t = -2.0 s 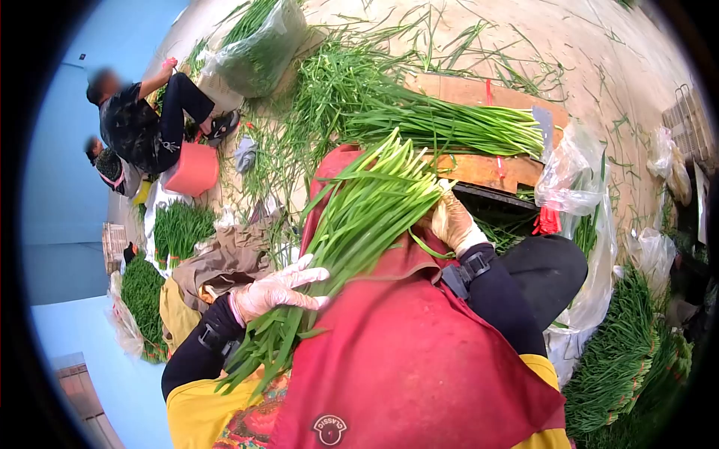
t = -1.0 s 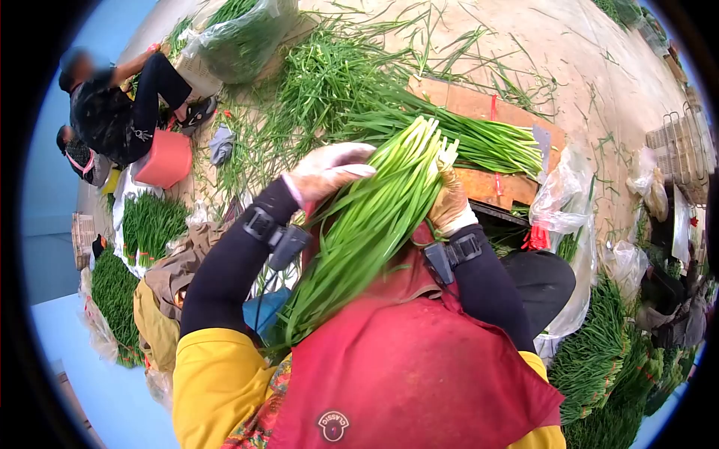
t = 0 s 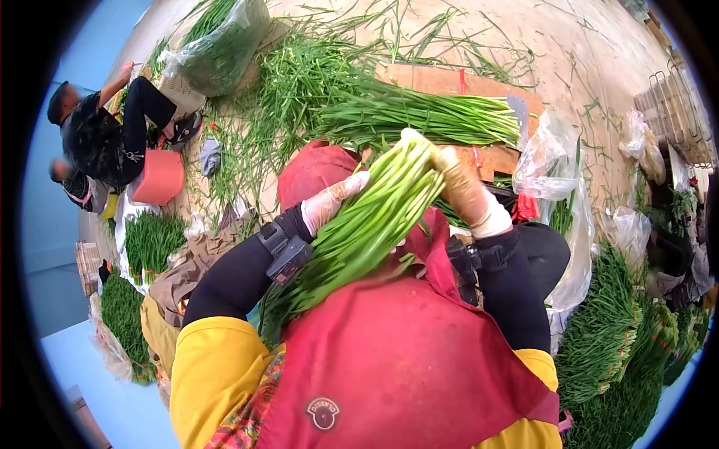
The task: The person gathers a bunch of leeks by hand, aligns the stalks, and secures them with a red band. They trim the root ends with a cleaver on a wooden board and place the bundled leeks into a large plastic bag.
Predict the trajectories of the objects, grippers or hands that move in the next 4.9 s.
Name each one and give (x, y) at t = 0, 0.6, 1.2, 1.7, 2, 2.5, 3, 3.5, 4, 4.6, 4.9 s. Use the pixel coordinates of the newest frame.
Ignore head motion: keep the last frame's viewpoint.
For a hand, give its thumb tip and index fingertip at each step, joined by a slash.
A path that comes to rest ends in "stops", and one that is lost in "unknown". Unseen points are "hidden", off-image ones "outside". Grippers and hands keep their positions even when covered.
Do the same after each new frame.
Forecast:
bunch of leeks: (365, 224) (358, 230) (353, 233) (356, 228) (347, 222) (351, 230) (352, 226) (374, 233) (381, 236) (389, 249) (399, 230)
left hand: (364, 169)/(400, 187) (364, 181)/(394, 185) (370, 197)/(392, 190) (363, 193)/(385, 190) (350, 188)/(373, 183) (355, 211)/(380, 187) (360, 208)/(388, 185) (383, 185)/(401, 193) (374, 210)/(382, 188) (410, 221)/(410, 215) (460, 178)/(461, 178)
right hand: (452, 138)/(416, 123) (422, 186)/(414, 158) (401, 222)/(404, 212) (521, 153)/(514, 154) (557, 202)/(554, 205) (453, 136)/(440, 108) (416, 190)/(397, 161) (425, 163)/(407, 132) (465, 165)/(451, 132) (455, 163)/(454, 129) (454, 164)/(434, 146)

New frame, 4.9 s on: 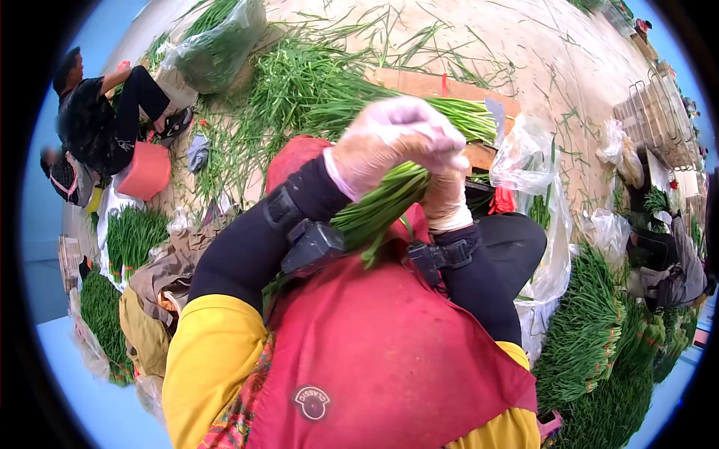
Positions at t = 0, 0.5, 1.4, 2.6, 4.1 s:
bunch of leeks: (384, 202) (376, 204) (526, 180) (452, 103) (422, 52)
left hand: (439, 130)/(441, 132) (403, 162)/(397, 160) (320, 149)/(329, 88) (453, 98)/(466, 87) (421, 61)/(427, 45)
right hand: (435, 140)/(417, 127) (427, 138)/(423, 110) (676, 150)/(671, 120) (564, 133)/(555, 126) (455, 192)/(448, 162)

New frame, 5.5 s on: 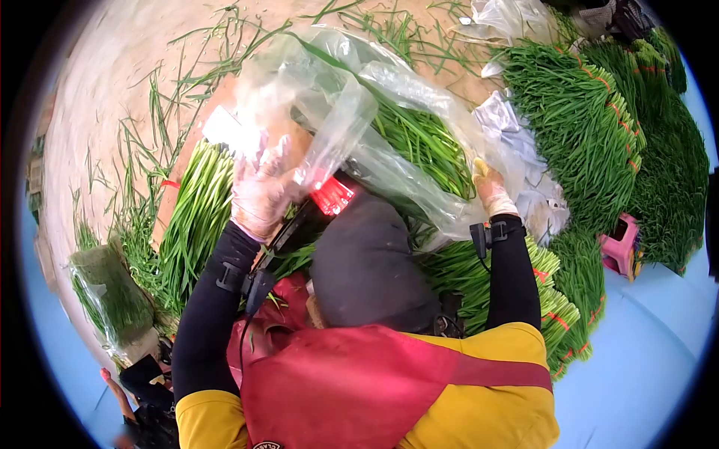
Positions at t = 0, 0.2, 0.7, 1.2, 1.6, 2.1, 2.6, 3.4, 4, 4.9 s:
bunch of leeks: hidden hidden hidden hidden hidden (398, 136) (392, 121) (388, 113) (382, 134) (428, 112)
large clear plastic bag: (376, 123) (382, 117) (390, 88) (402, 69) (394, 73) (380, 63) (384, 71) (374, 78) (354, 102) (377, 184)
left hand: (291, 190)/(300, 169) (283, 158)/(283, 160) (290, 120)/(292, 118) (248, 79)/(230, 50) (241, 84)/(224, 58) (226, 89)/(216, 61) (249, 89)/(243, 52) (240, 99)/(235, 63) (191, 152)/(176, 119) (153, 276)/(127, 227)
right hand: (474, 172)/(475, 156) (466, 157)/(459, 137) (444, 140)/(442, 124) (442, 154)/(445, 148) (441, 156)/(445, 153) (443, 167)/(436, 159) (447, 174)/(452, 154) (448, 162)/(450, 141) (437, 203)/(448, 179) (496, 167)/(495, 148)

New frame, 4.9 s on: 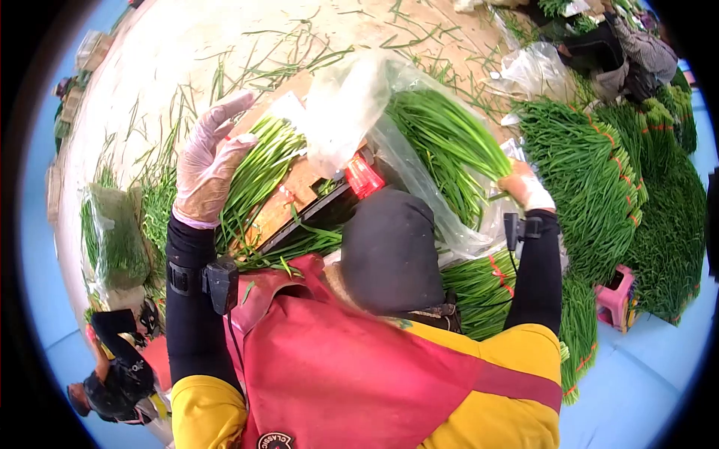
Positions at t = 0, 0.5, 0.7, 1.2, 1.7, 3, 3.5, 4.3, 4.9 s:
bunch of leeks: (452, 132) (550, 105) (598, 71) (196, 406) (235, 387) (232, 363) (241, 354) (242, 366) (245, 368)
left hand: (253, 133)/(249, 99) (135, 243)/(125, 213) (114, 272)/(104, 242) unknown
right hand: (499, 181)/(500, 167) (612, 224)/(619, 187) (643, 250)/(655, 204) (280, 426)/(215, 419) (245, 335)/(203, 317) (312, 294)/(305, 292) (271, 303)/(258, 289) (254, 297)/(249, 278) (298, 230)/(301, 229)

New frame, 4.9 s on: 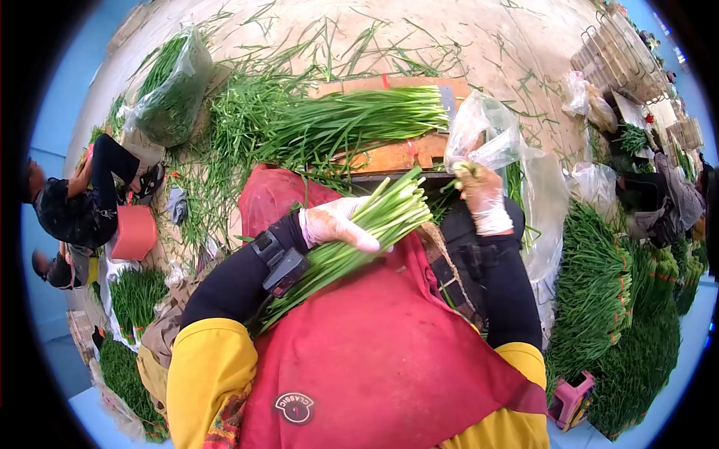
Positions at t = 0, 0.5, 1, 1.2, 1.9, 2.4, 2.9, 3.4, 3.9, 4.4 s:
bunch of leeks: (343, 245) (345, 248) (345, 249) (345, 249) (319, 222) (328, 237) (341, 233) (312, 213) (322, 218) (329, 224)
left hand: (378, 249)/(404, 211) (379, 249)/(406, 214) (378, 252)/(408, 217) (378, 255)/(408, 221) (339, 214)/(374, 192) (349, 215)/(392, 190) (357, 224)/(387, 204) (319, 195)/(360, 164) (331, 194)/(372, 167) (355, 217)/(383, 193)
right hand: (455, 168)/(453, 170) (406, 197)/(395, 175) (406, 185)/(399, 179) (412, 187)/(405, 182) (538, 192)/(533, 184) (407, 165)/(384, 130) (401, 182)/(385, 171) (594, 154)/(597, 142) (412, 172)/(403, 141) (404, 142)/(391, 148)

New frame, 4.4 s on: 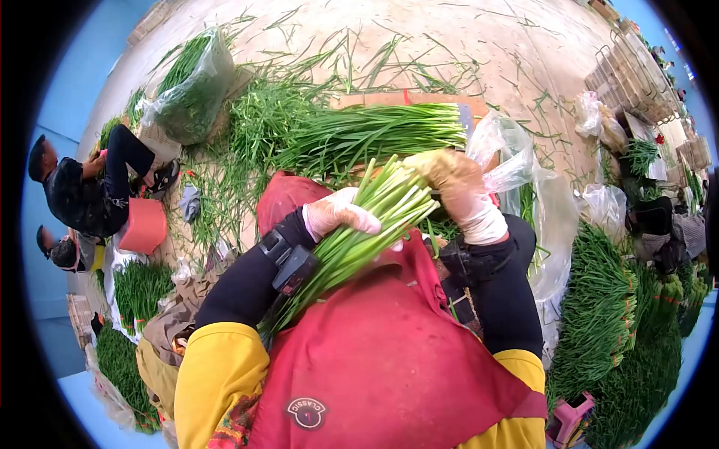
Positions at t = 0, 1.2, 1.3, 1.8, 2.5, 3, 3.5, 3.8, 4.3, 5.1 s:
bunch of leeks: (351, 233) (335, 227) (328, 219) (303, 204) (344, 230) (353, 225) (358, 233) (358, 228) stops
left hand: (377, 228)/(404, 207) (351, 202)/(386, 181) (339, 194)/(377, 169) (309, 176)/(352, 156) (361, 204)/(396, 192) (377, 176)/(380, 184) (386, 181)/(388, 183) (374, 169)/(388, 185) (376, 194)/(384, 199) (360, 184)/(360, 186)
right hand: (427, 158)/(414, 163) (603, 148)/(596, 135) (605, 166)/(599, 154) (539, 215)/(529, 205) (411, 198)/(397, 155) (399, 178)/(387, 160) (396, 171)/(386, 146) (394, 172)/(384, 146) (393, 188)/(369, 157) (413, 178)/(401, 143)

